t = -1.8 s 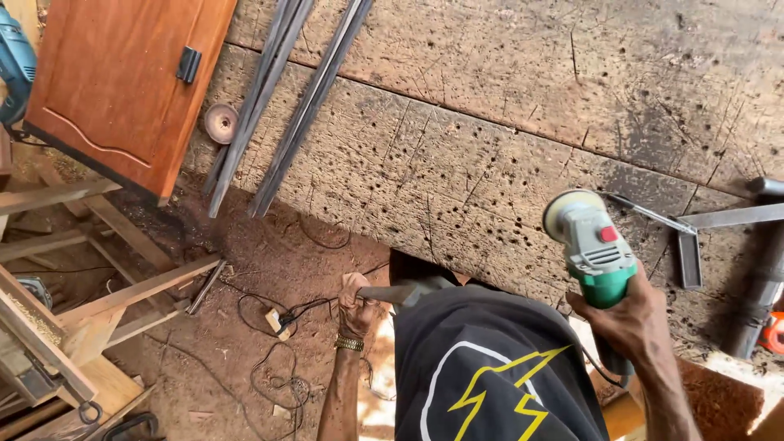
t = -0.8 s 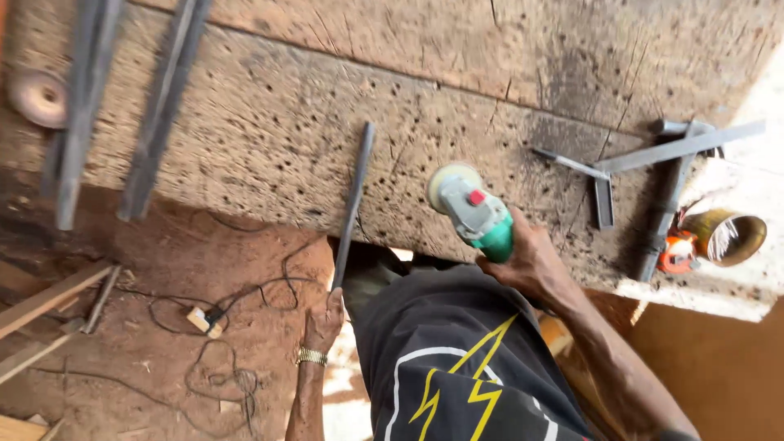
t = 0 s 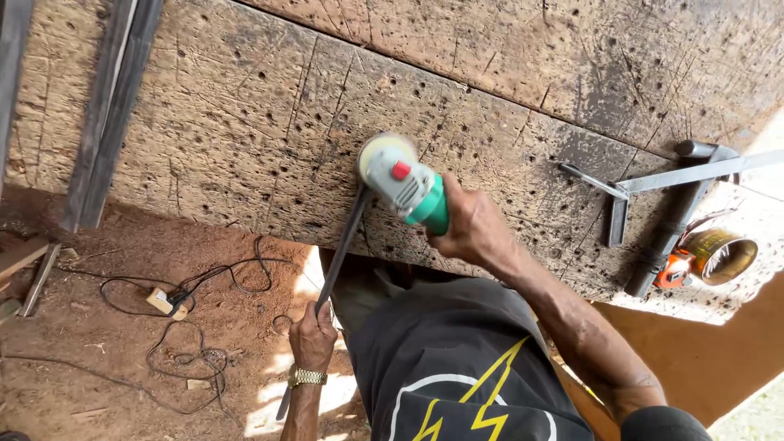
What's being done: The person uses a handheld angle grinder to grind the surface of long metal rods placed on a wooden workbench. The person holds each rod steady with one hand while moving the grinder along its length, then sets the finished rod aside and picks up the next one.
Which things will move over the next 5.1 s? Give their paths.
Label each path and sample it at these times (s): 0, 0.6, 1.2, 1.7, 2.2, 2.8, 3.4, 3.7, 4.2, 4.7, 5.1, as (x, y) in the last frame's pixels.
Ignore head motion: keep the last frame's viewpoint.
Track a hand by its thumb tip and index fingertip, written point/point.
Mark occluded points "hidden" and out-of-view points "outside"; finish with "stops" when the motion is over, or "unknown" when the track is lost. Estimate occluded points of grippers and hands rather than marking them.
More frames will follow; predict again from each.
green and grey angle grinder: (419, 196) (424, 187) (431, 174) (426, 187) (415, 186) (573, 247) (591, 268) (543, 256) (427, 257) (408, 261) (463, 189)
long dark grey rod: (332, 276) (332, 278) (333, 277) (330, 277) (331, 273) (84, 340) (397, 174) (392, 149) (427, 158) (406, 172) (407, 172)
left hand: (327, 302)/(322, 309) (326, 300)/(320, 310) (326, 299)/(320, 307) (322, 303)/(318, 311) (323, 302)/(321, 313) (87, 335)/(141, 315) (403, 168)/(417, 192) (269, 240)/(247, 229) (348, 266)/(352, 271) (337, 283)/(332, 295) (336, 284)/(330, 295)
right hand: (438, 232)/(443, 195) (439, 222)/(444, 185) (440, 212)/(449, 168) (443, 222)/(441, 176) (435, 225)/(436, 181) (540, 282)/(582, 234) (555, 305)/(597, 256) (521, 294)/(557, 241) (442, 288)/(449, 257) (425, 292)/(427, 252) (473, 232)/(484, 196)

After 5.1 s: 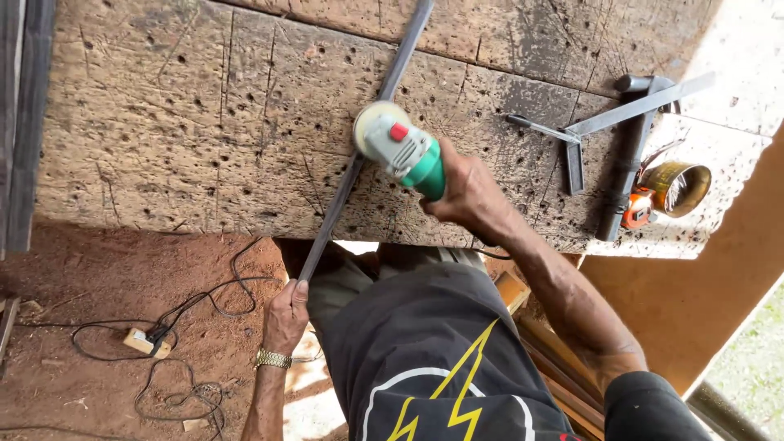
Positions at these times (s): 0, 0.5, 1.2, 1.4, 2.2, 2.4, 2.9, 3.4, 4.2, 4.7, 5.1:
green and grey angle grinder: (412, 159) (452, 76) (379, 222) (429, 159) (406, 198) (385, 230) (494, 111) (364, 273) (475, 101) (385, 263) (390, 227)
long dark grey rod: (360, 157) (352, 174) (353, 185) (345, 203) (340, 219) (342, 215) (358, 210) (355, 197) (344, 215) (352, 196) (355, 194)
left hand: (304, 282)/(301, 295) (299, 286)/(299, 295) (294, 314)/(286, 324) (290, 312)/(281, 320) (293, 313)/(283, 328) (293, 311)/(282, 326) (301, 300)/(291, 313) (294, 306)/(285, 318) (293, 312)/(281, 326) (299, 317)/(295, 322) (296, 315)/(289, 325)
right hand: (429, 202)/(433, 163) (448, 126)/(463, 66) (403, 258)/(405, 216) (443, 206)/(445, 160) (429, 229)/(427, 189) (414, 252)/(408, 225) (474, 159)/(501, 98) (391, 302)/(390, 256) (472, 150)/(490, 93) (413, 290)/(411, 246) (404, 262)/(415, 220)

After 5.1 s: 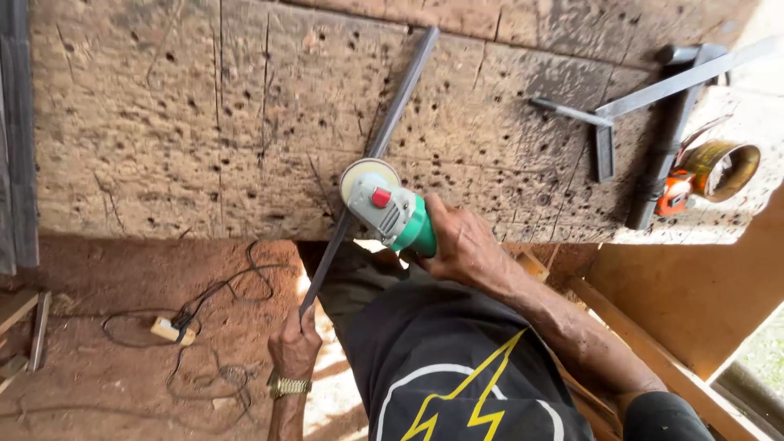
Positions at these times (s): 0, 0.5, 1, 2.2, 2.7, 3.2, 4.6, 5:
green and grey angle grinder: (402, 219) (477, 102) (401, 198) (413, 253) (394, 249) (450, 137) (409, 220) (434, 168)
long dark grey rod: (365, 178) (357, 192) (363, 176) (367, 182) (365, 167) (359, 187) (361, 185) (356, 189)
left hand: (310, 305)/(303, 314) (308, 303)/(301, 313) (314, 306)/(310, 315) (321, 306)/(319, 316) (316, 309)/(316, 323) (310, 308)/(313, 314) (312, 308)/(312, 315) (304, 306)/(303, 311)
right hand: (418, 256)/(429, 211) (482, 155)/(495, 99) (436, 232)/(433, 194) (443, 279)/(439, 246) (427, 275)/(425, 239) (471, 181)/(466, 124) (446, 252)/(443, 213) (467, 207)/(463, 165)

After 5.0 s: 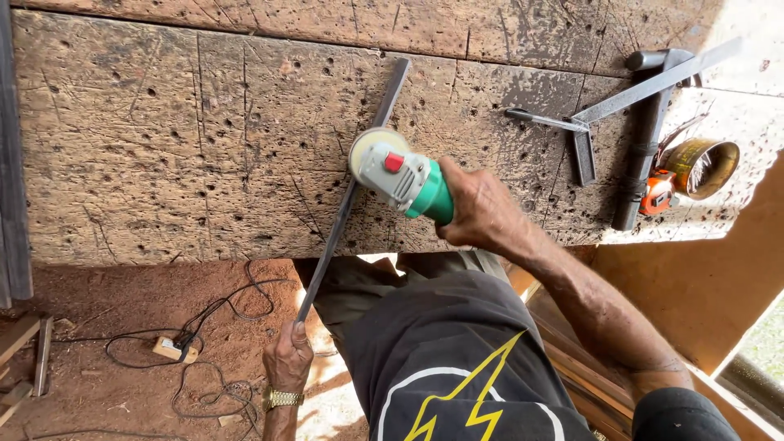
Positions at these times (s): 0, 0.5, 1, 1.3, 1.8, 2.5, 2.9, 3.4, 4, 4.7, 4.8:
green and grey angle grinder: (415, 185) (470, 98) (373, 284) (400, 236) (463, 116) (403, 240) (473, 119) (371, 305) (431, 180) (379, 296) (374, 295)
left hand: (299, 324)/(299, 329) (296, 323)/(296, 329) (310, 336)/(307, 340) (311, 334)/(307, 343) (306, 334)/(305, 344) (308, 333)/(306, 345) (311, 330)/(307, 338) (313, 332)/(307, 338) (313, 329)/(308, 337) stops
right hand: (450, 221)/(443, 181) (472, 155)/(479, 94) (409, 312)/(401, 269) (430, 263)/(425, 227) (464, 164)/(477, 104) (432, 267)/(425, 227) (473, 177)/(490, 114) (413, 327)/(398, 288) (456, 221)/(451, 174) (416, 319)/(407, 280) (412, 320)/(403, 281)

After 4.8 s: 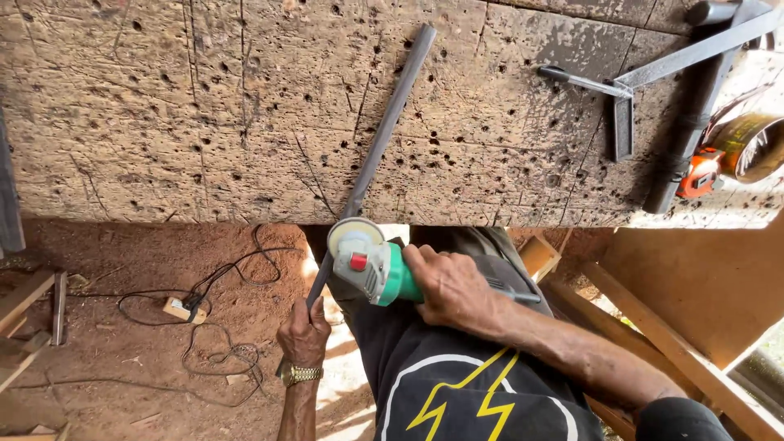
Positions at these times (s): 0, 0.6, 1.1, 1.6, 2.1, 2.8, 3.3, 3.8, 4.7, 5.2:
green and grey angle grinder: (385, 272) (459, 115) (457, 222) (420, 264) (394, 245) (466, 128) (432, 180) (454, 207) (502, 268) (502, 286)
long dark grey rod: (365, 178) (367, 179) (372, 146) (358, 156) (366, 149) (372, 147) (337, 161) (298, 249) outside outside
left hand: (319, 297)/(310, 311) (320, 300)/(313, 307) (329, 288)/(323, 288) (330, 287)/(347, 283) (326, 297)/(322, 301) (325, 292)/(321, 301) (324, 293)/(324, 290) (323, 274)/(320, 278) (72, 259)/(64, 271) (40, 168)/(3, 161)
right hand: (423, 300)/(416, 259) (472, 168)/(479, 117) (464, 254)/(467, 196) (450, 297)/(442, 247) (420, 277)/(419, 232) (461, 186)/(476, 123) (456, 230)/(461, 194) unknown

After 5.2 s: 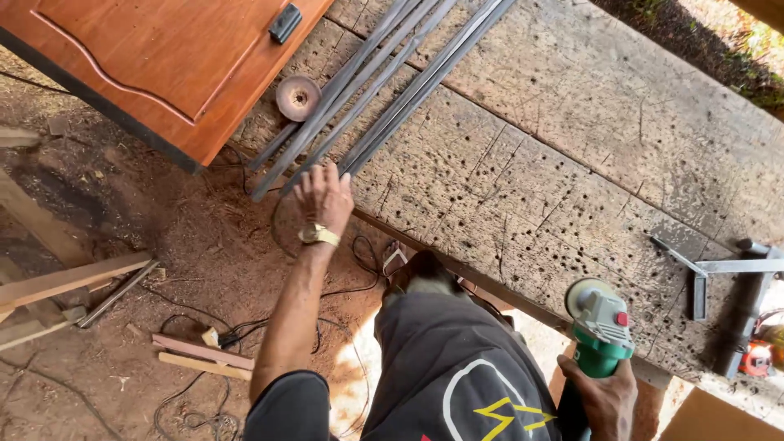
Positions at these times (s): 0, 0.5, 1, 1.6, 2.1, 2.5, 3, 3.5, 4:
green and grey angle grinder: (600, 341) (590, 320) (605, 309) (578, 281) (522, 271) (538, 253) (590, 196) (603, 183) (492, 283)
long grey-brown rod: (419, 83) (436, 85) (542, 147) (536, 187) (522, 199) (520, 202) (508, 219) (509, 214) (499, 217)
left hand: (341, 172)/(330, 161) (352, 181)/(343, 177) (453, 269)/(454, 275) (467, 278)/(452, 278) (456, 291)/(447, 296) (447, 302)/(434, 311) (423, 324)/(410, 330) (428, 306)/(418, 319) (427, 305)/(416, 314)
right hand: (562, 359)/(599, 347) (556, 345)/(600, 332) (579, 335)/(607, 306) (581, 308)/(592, 274) (539, 300)/(540, 267) (554, 282)/(559, 248) (599, 225)/(600, 193) (600, 214)/(607, 176) (522, 313)/(520, 276)

